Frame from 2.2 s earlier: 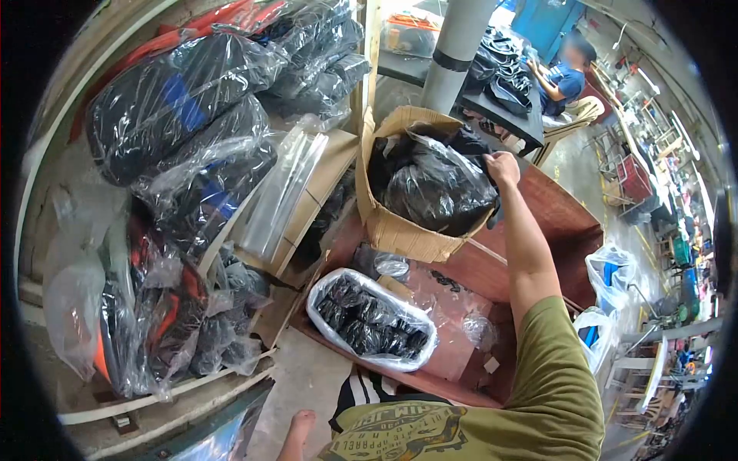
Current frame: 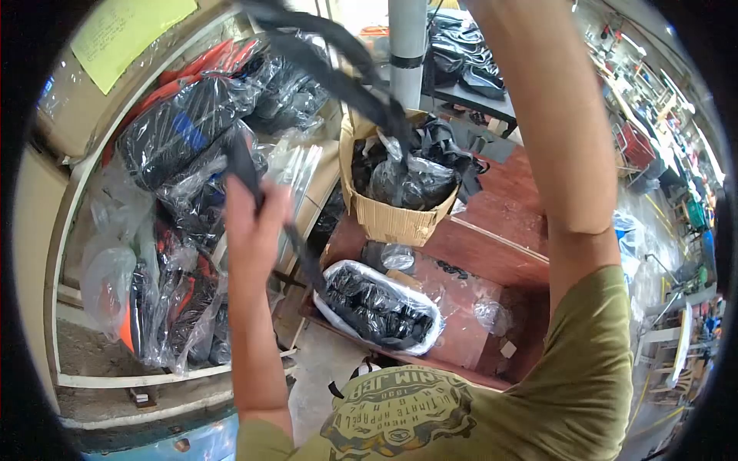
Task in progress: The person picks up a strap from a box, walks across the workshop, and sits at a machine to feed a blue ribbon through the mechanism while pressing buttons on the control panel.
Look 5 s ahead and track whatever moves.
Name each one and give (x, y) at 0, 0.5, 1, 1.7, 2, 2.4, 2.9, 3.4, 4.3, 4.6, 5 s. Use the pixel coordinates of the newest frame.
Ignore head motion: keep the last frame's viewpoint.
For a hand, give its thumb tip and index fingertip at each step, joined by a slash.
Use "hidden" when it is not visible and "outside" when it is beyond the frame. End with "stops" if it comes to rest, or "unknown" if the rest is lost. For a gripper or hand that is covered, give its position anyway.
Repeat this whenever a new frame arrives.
black fabric strap: hidden (366, 212) (484, 357) outside outside hidden hidden hidden hidden hidden hidden

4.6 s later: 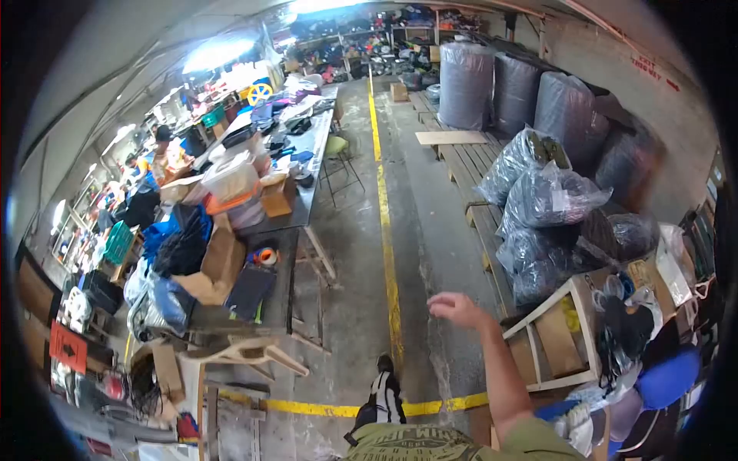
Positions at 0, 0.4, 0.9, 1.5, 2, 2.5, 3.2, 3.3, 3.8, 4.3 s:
black fabric strap: (340, 428) (343, 339) (359, 254) (359, 173) (357, 109) (342, 89) (304, 53) (304, 64) (321, 85) (321, 69)
left hand: (332, 457)/(333, 459) (347, 307)/(344, 309) (364, 222)/(359, 228) (359, 149)/(356, 153) (355, 93)/(353, 97) (340, 77)/(338, 81) (307, 51)/(306, 52) (308, 60)/(308, 62) (317, 76)/(319, 76) (317, 62)/(316, 62)
right hand: (436, 315)/(433, 309) (466, 333)/(468, 334) (459, 226)/(460, 230) (428, 142)/(428, 145) (419, 124)/(420, 126) (387, 88)/(388, 89) (378, 88)/(380, 90) (371, 83)/(372, 85) (357, 81)/(359, 82) (329, 70)/(325, 72)

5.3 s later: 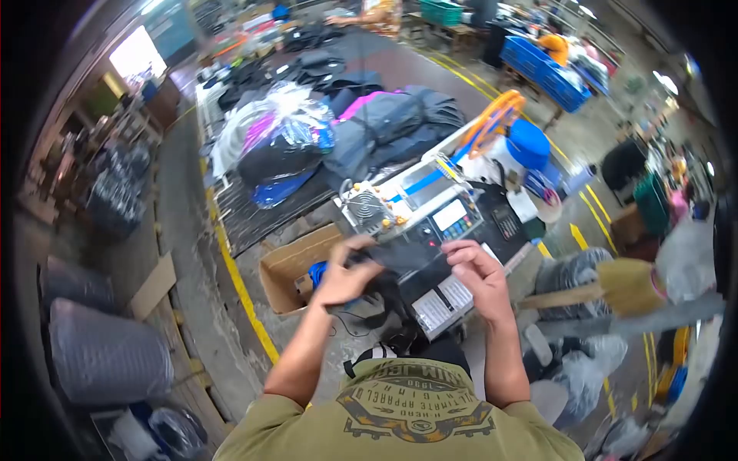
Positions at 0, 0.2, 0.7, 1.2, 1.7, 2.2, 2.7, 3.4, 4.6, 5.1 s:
black fabric strap: (386, 271) (259, 204) (263, 142) (283, 300) (289, 267) stops
left hand: (379, 261)/(373, 246) (271, 191)/(271, 183) (265, 127)/(274, 123) (295, 304)/(278, 310) (262, 311)/(250, 314) (419, 346)/(413, 344) (471, 312)/(469, 313) (458, 295)/(457, 295) (463, 299)/(457, 300) (479, 276)/(473, 275)
right hand: (460, 269)/(451, 267) (438, 282)/(430, 277) (496, 274)/(494, 272) (484, 293)/(483, 290) (477, 335)/(478, 329) (464, 327)/(481, 329) (511, 293)/(519, 298) (527, 317)/(531, 328) (527, 286)/(528, 289) (501, 208)/(490, 205)

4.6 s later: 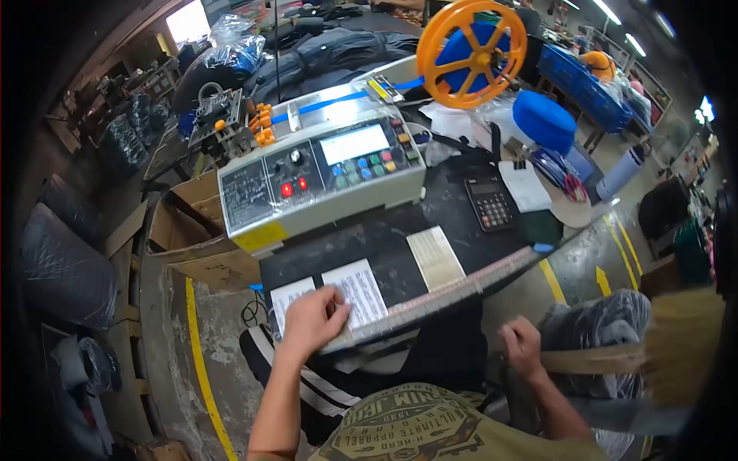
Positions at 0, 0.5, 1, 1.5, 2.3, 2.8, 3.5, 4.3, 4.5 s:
blue ribbon: (407, 85) (407, 85) (410, 76) (406, 71) stops
left hand: (348, 308)/(336, 308) (394, 273)/(385, 268) (405, 242)/(403, 238) (421, 224)/(413, 226) stops
right hand: (508, 325)/(508, 332) (445, 123)/(428, 125) (422, 70)/(411, 83) (430, 58)/(404, 66) (424, 62)/(398, 71) stops

